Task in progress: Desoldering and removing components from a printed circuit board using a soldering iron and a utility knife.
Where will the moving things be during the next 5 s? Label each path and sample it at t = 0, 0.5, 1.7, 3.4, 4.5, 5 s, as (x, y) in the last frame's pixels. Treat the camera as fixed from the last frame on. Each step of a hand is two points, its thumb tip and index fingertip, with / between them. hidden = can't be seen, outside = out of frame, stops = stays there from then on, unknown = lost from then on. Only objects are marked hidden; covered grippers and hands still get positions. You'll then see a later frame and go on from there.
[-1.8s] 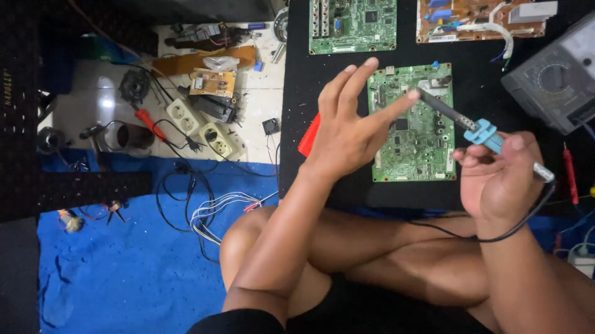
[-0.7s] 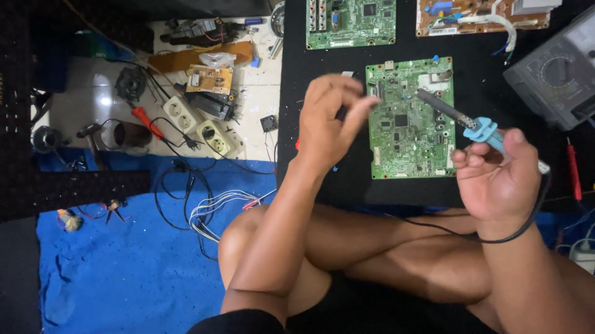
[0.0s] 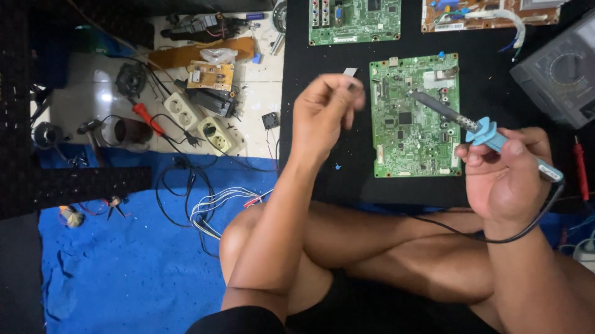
blue-handled soldering iron: (480, 130) (477, 131) (452, 140) (534, 133) (511, 132) (507, 143)
green circuit board: (416, 116) (416, 116) (416, 116) (416, 116) (414, 127) (411, 129)
red utility knife: (349, 72) (349, 72) (349, 72) (334, 101) (318, 119) (318, 119)
left hand: (349, 88)/(355, 87) (341, 98)/(349, 70) (342, 97)/(358, 62) (352, 93)/(347, 78) (381, 110)/(381, 111) (374, 109)/(373, 110)
right hand: (514, 145)/(510, 145) (500, 154)/(510, 141) (454, 163)/(469, 168) (548, 158)/(562, 136) (530, 153)/(518, 152) (538, 154)/(523, 162)

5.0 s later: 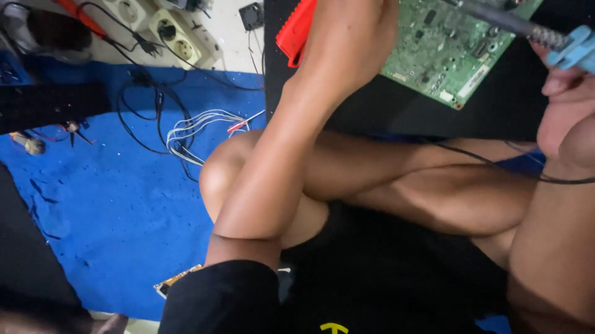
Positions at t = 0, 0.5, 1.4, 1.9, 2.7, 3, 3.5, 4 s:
blue-handled soldering iron: (565, 45) (531, 63) (521, 65) (521, 63) (526, 66) (526, 65) (528, 63) (537, 64)
green circuit board: (448, 39) (440, 33) stops
red utility knife: (297, 31) hidden hidden hidden outside outside stops
left hand: (387, 1)/(386, 3) (371, 39)/(372, 2) (368, 46)/(363, 13) stops
right hand: outside/(578, 73) (573, 76)/(572, 61) (556, 81)/(562, 63) (557, 76)/(561, 63) (559, 81)/(565, 63) (563, 77)/(570, 61) (567, 77)/(571, 59) (576, 74)/(580, 59)

